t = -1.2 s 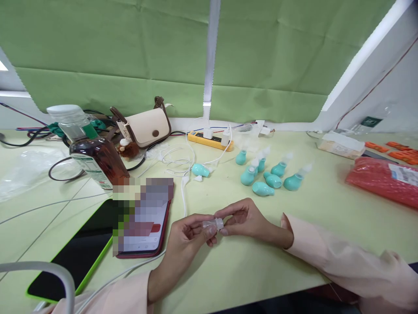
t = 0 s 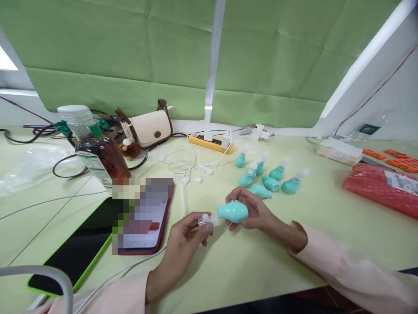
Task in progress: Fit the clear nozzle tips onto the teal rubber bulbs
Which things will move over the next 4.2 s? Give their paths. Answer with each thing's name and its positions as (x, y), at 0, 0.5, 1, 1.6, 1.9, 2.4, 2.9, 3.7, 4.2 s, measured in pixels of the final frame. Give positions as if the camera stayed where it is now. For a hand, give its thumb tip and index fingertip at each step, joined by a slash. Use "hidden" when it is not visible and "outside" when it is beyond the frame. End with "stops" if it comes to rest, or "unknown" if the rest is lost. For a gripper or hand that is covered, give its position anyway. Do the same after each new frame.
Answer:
clear plastic connector: (208, 222) (211, 227) (213, 231) (215, 237) (201, 216) (205, 219) (209, 224) (210, 231) (213, 235)
teal rubber bulb: (234, 211) (236, 225) (235, 228) (237, 231) (224, 217) (200, 232) (197, 236) (197, 240) (199, 251)
translucent white nozzle tip: (198, 180) (198, 180) (198, 180) (198, 180) (198, 180) (198, 180) (212, 192) (221, 223) (224, 229)
left hand: (214, 222)/(214, 217) (218, 231)/(219, 226) (216, 240)/(219, 231) (221, 248)/(225, 234) (211, 221)/(210, 220) (210, 231)/(208, 215) (212, 231)/(214, 224) (218, 235)/(214, 249) (221, 236)/(211, 262)
right hand: (238, 223)/(234, 201) (233, 241)/(229, 221) (229, 243)/(223, 221) (233, 259)/(220, 231) (229, 235)/(223, 202) (210, 190)/(205, 175) (213, 198)/(207, 192) (223, 231)/(219, 226) (229, 242)/(215, 227)

